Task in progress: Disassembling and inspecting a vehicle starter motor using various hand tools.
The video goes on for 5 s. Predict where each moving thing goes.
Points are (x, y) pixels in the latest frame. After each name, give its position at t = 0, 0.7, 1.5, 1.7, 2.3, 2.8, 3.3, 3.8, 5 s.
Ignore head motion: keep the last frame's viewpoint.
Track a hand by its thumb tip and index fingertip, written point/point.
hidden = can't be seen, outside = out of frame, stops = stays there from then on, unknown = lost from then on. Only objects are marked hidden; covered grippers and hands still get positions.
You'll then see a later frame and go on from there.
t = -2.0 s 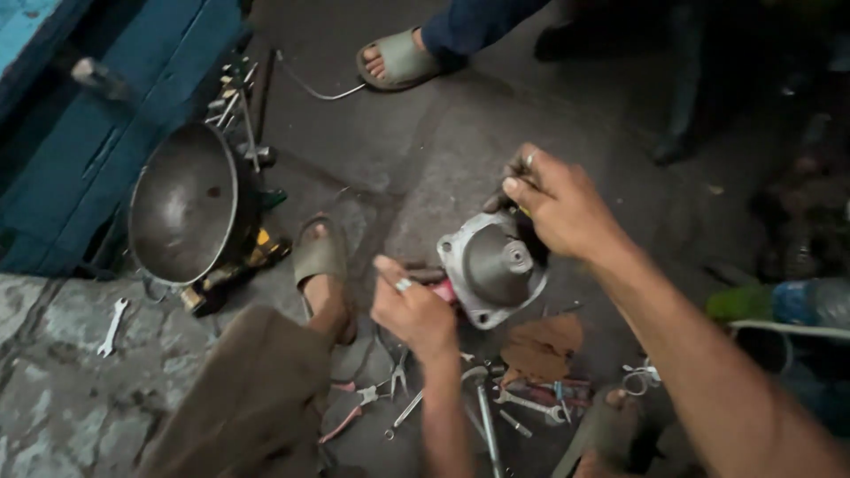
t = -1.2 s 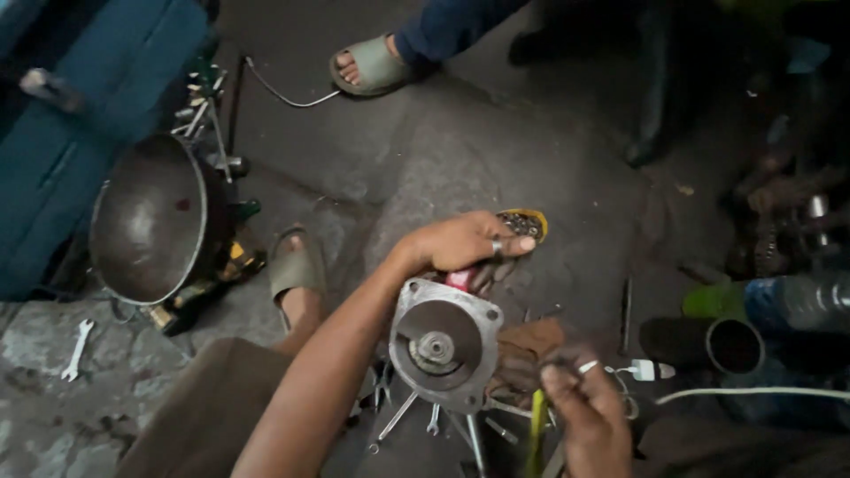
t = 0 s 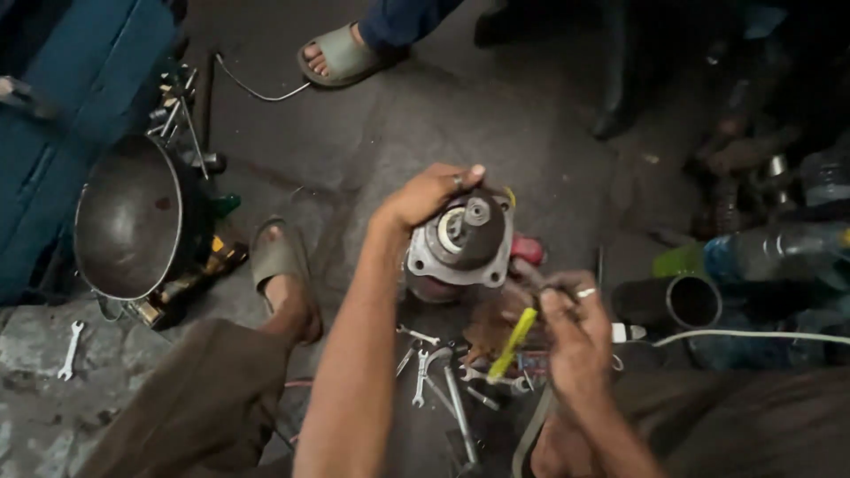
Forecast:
red and grey starter motor: (462, 247) (470, 251) (466, 247) (468, 245) (468, 246) (469, 244) (470, 240) (469, 243) (447, 264)
yellow-handled knife: (515, 339) (600, 204) (588, 202) (595, 226) (595, 252) (595, 262) (595, 274) (587, 282) (507, 376)
left hand: (484, 169)/(493, 192) (432, 196)/(460, 194) (426, 193)/(454, 193) (425, 192)/(454, 192) (427, 193)/(456, 194) (427, 192)/(455, 192) (425, 190)/(454, 190) (427, 191)/(456, 192) (464, 365)/(467, 345)
right hand: (547, 297)/(547, 290) (501, 216)/(491, 204) (517, 208)/(495, 192) (524, 223)/(499, 206) (515, 233)/(497, 213) (512, 235)/(500, 214) (512, 230)/(511, 225) (512, 234)/(513, 230) (521, 395)/(494, 357)

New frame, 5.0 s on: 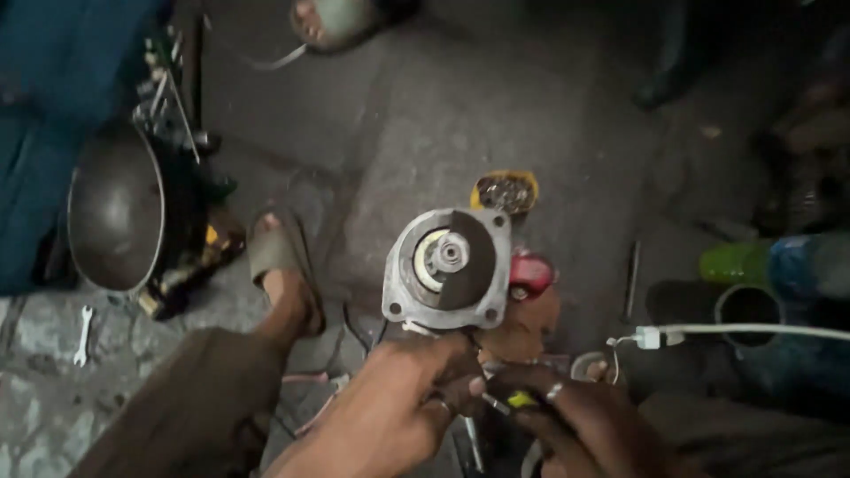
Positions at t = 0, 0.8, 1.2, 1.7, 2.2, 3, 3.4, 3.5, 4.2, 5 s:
yellow-handled knife: (521, 401) (553, 359) (557, 361) (551, 354) (549, 358) (550, 352) (554, 336) (547, 343) (559, 336) (557, 331)
left hand: (469, 395)/(474, 368) (422, 386)/(425, 368) (419, 404)/(420, 397) (422, 408)/(421, 406) (421, 418)/(417, 419) (426, 425)/(421, 422) (428, 433)/(420, 429) (428, 432)/(421, 429) (431, 437)/(422, 437) (434, 442)/(422, 441)
right hand: (536, 424)/(506, 379) (562, 372)/(546, 326) (565, 377)/(551, 339) (546, 375)/(537, 340) (550, 373)/(539, 337) (541, 368)/(529, 325) (540, 343)/(536, 297) (535, 355)/(532, 309) (545, 348)/(537, 301) (542, 344)/(537, 292)

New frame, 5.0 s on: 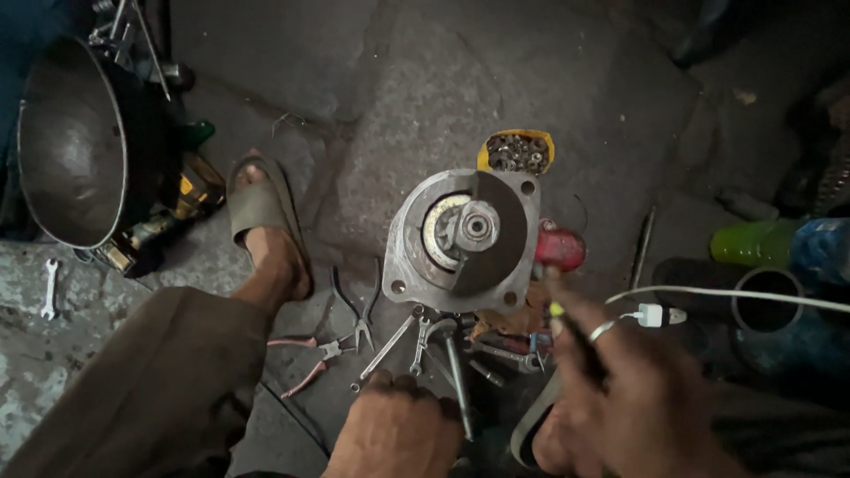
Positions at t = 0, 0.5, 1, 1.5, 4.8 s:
yellow-handled knife: (571, 332) (573, 323) (577, 320) (573, 326) (509, 388)
right hand: (554, 346)/(549, 289) (554, 335)/(551, 276) (554, 323)/(550, 269) (556, 320)/(551, 269) (486, 371)/(499, 322)

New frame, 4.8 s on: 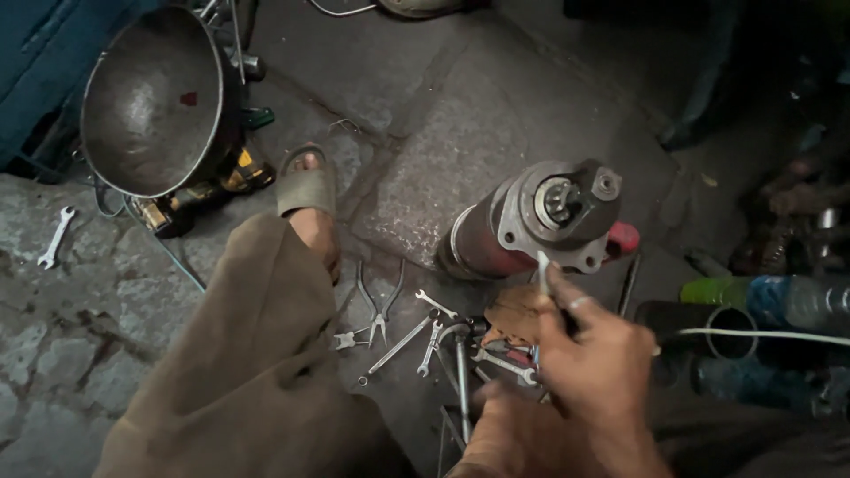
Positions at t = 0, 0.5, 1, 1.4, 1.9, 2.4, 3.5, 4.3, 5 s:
red and grey starter motor: (534, 226) (534, 226) (534, 226) (534, 226) (534, 226) (494, 231) (498, 252) (537, 251) (549, 215)
yellow-handled knife: (563, 316) (559, 340) (531, 297) (602, 376) (600, 357) (545, 291) (545, 275) (624, 215) hidden
right hand: (545, 302)/(559, 264) (543, 284)/(559, 252) (506, 282)/(519, 245) (591, 334)/(607, 272) (608, 317)/(597, 312) (564, 255)/(550, 256) (571, 235)/(562, 233) (633, 202)/(626, 202) (603, 181)/(607, 172)

